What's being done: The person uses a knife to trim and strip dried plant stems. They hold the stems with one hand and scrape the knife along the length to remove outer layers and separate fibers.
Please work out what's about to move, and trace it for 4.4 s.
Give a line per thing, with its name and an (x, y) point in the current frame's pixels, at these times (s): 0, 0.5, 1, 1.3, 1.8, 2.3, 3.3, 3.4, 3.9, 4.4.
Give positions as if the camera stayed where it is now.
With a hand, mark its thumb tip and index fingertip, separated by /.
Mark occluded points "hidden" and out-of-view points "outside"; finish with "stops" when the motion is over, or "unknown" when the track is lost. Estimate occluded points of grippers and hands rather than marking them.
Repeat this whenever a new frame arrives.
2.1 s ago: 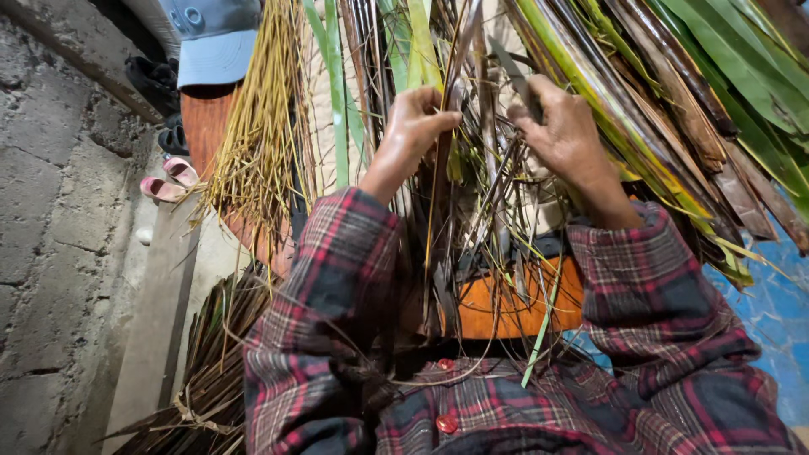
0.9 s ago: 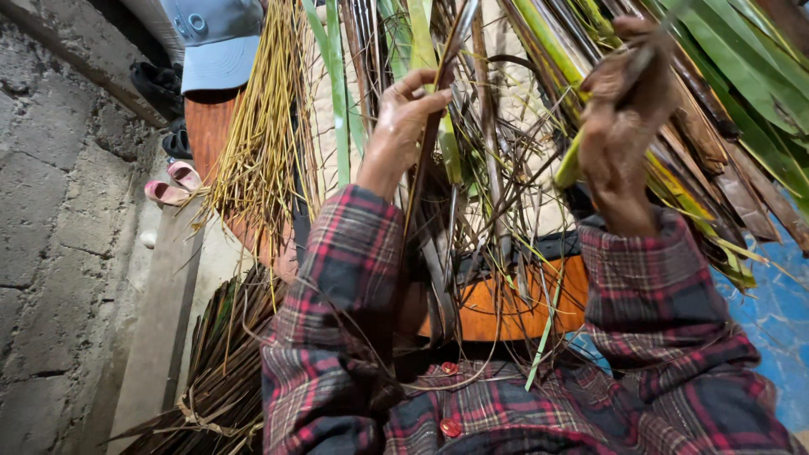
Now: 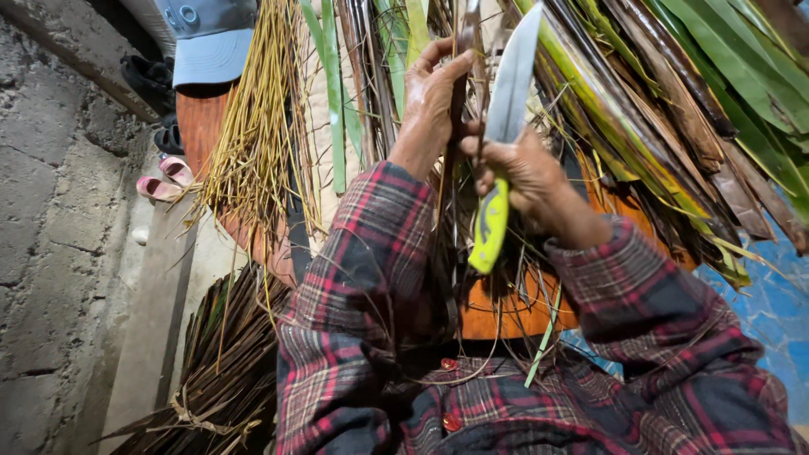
knife with a lime-green handle: (502, 139) (503, 121) (504, 110) (521, 122) (531, 109) (578, 146) (532, 152) (531, 150) (532, 153) (588, 133)
long dried brown palm stem: (463, 88) (475, 109) (473, 105) (460, 104) (457, 97) (444, 95) (453, 93) (453, 94) (451, 100) (462, 94)
left hand: (472, 57)/(460, 41) (464, 139)/(460, 128) (467, 179)/(463, 180) (457, 157)/(451, 162) (458, 148)/(444, 153) (440, 142)/(437, 144) (448, 144)/(445, 149) (438, 137)/(444, 139) (442, 156)/(437, 140) (439, 149)/(441, 141)
right hand: (466, 145)/(472, 128) (475, 127)/(485, 123) (479, 97)/(481, 104) (498, 113)/(489, 104) (528, 83)/(529, 33) (513, 150)/(510, 128) (485, 143)/(484, 115) (487, 143)/(487, 115) (484, 151)/(478, 125) (549, 130)/(519, 94)

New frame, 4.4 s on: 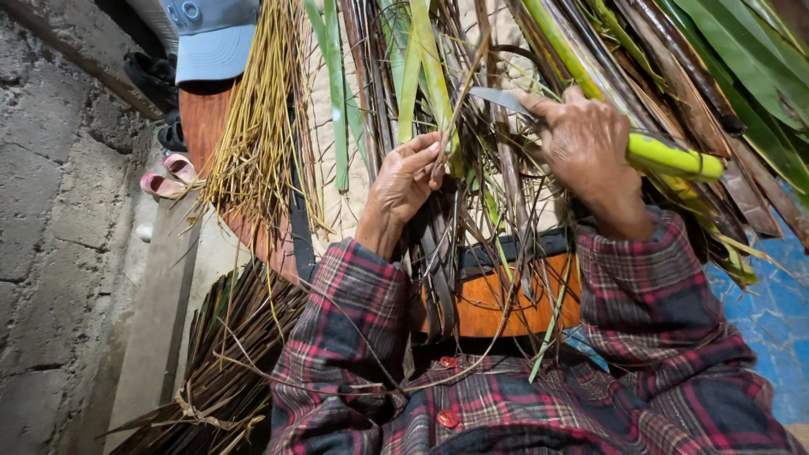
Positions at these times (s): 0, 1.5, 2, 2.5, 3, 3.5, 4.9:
knife with a lime-green handle: (592, 130) (554, 153) (554, 151) (554, 154) (555, 151) (539, 156) (556, 154)
long dried brown palm stem: (464, 91) (453, 87) (454, 87) (458, 91) (453, 89) (459, 96) (446, 90)
left hand: (441, 146)/(443, 139) (442, 147)/(442, 136) (449, 151)/(455, 138) (451, 152)/(456, 147) (446, 147)/(449, 145) (456, 150)/(456, 150) (444, 137)/(450, 140)
right hand: (551, 127)/(522, 90) (518, 136)/(499, 109) (519, 135)/(501, 108) (511, 145)/(497, 123) (520, 141)/(509, 124) (501, 150)/(489, 135) (516, 151)/(506, 136)

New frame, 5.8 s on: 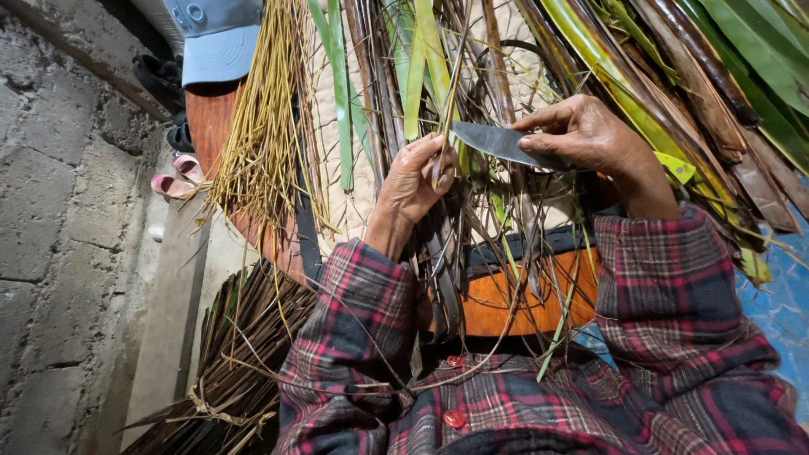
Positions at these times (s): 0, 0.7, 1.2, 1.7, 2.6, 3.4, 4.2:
knife with a lime-green handle: (562, 154) (557, 156) (543, 158) (532, 155) (516, 168) stops
long dried brown palm stem: (454, 86) (447, 86) (441, 80) (451, 81) (471, 92) (484, 59) (494, 43)
left hand: (445, 141)/(445, 143) (439, 134)/(440, 139) (434, 132)/(436, 138) (440, 133)/(441, 139) (451, 131)/(451, 133) (460, 136)/(463, 116) (472, 151)/(470, 134)
right hand: (520, 150)/(510, 133) (513, 150)/(502, 131) (502, 146)/(491, 131) (497, 140)/(488, 128) (472, 148)/(489, 163) (460, 181)/(471, 127) (466, 175)/(468, 129)

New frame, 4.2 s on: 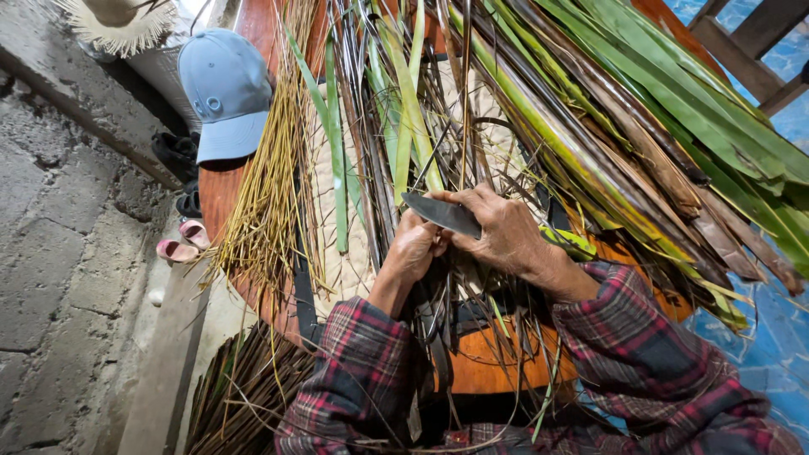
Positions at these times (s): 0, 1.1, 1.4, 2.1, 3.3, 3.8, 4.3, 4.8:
knife with a lime-green handle: (490, 226) (492, 229) (490, 231) (487, 234) (482, 242) (491, 221) (524, 174) (524, 195)
long dried brown palm stem: (465, 126) (465, 132) (462, 130) (459, 135) (450, 128) (449, 144) (443, 153) (443, 154)
right hand: (449, 236)/(448, 197) (449, 234)/(456, 207) (450, 238)/(454, 212) (445, 245)/(451, 216) (431, 257)/(433, 226) (471, 219)/(454, 197) (519, 167)/(508, 149) (508, 174)/(498, 161)

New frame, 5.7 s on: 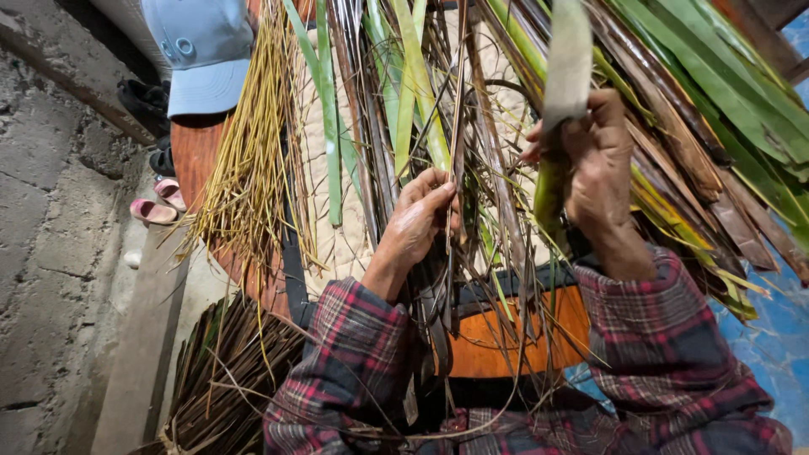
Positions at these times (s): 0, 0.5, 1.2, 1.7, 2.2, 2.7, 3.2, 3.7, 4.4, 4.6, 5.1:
knife with a lime-green handle: (557, 133) (529, 184) (504, 212) (507, 211) (540, 184) (530, 228) (549, 237) (542, 240) (524, 203) (512, 213) (502, 224)
long dried brown palm stem: (459, 120) (455, 116) (452, 120) (470, 114) (457, 117) (454, 113) (450, 110) (451, 110) (492, 136) (482, 135) (471, 130)
left hand: (453, 182)/(455, 182) (453, 184)/(452, 184) (451, 183)/(453, 181) (454, 185)/(462, 184) (442, 176)/(447, 179) (445, 178)/(443, 183) (437, 172)/(440, 177) (441, 172)/(446, 178) (480, 213)/(467, 230) (468, 190)/(474, 208) (465, 184)/(469, 203)
right hand: (569, 117)/(576, 103) (521, 151)/(522, 117) (483, 183)/(467, 160) (489, 182)/(471, 161) (533, 149)/(517, 128) (511, 196)/(485, 154) (523, 206)/(492, 167) (509, 211)/(481, 169) (506, 169)/(495, 144) (497, 181)/(485, 148) (481, 192)/(469, 162)

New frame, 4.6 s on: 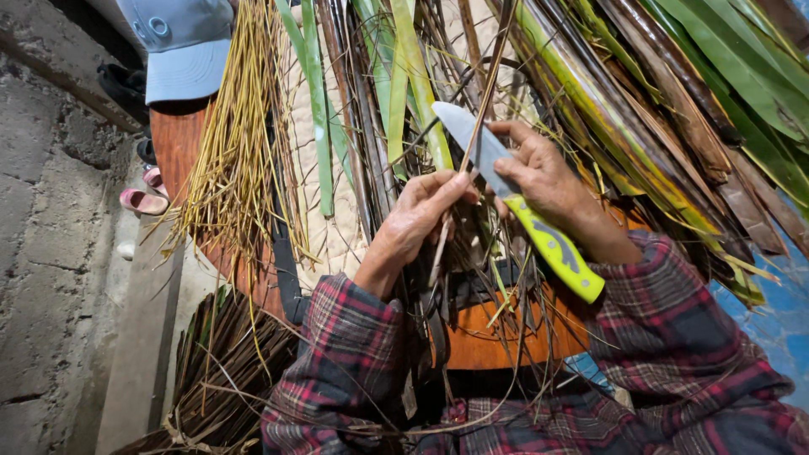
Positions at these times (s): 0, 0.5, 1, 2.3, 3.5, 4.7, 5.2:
knife with a lime-green handle: (513, 198) (502, 210) (515, 182) (543, 227) (519, 180) (516, 177) (523, 169)
long dried brown palm stem: (480, 116) (469, 111) (490, 126) (425, 104) (466, 101) (451, 95) (458, 92)
left hand: (466, 176)/(473, 194) (463, 169)/(467, 189) (476, 176)/(479, 186) (425, 118)/(433, 132) (460, 140)/(459, 139) (440, 121)/(443, 128) (449, 128)/(451, 132)
right hand: (496, 165)/(484, 130) (481, 178)/(467, 146) (499, 149)/(494, 121) (511, 198)/(492, 181) (494, 148)/(484, 119) (500, 140)/(488, 122) (521, 124)/(512, 112)

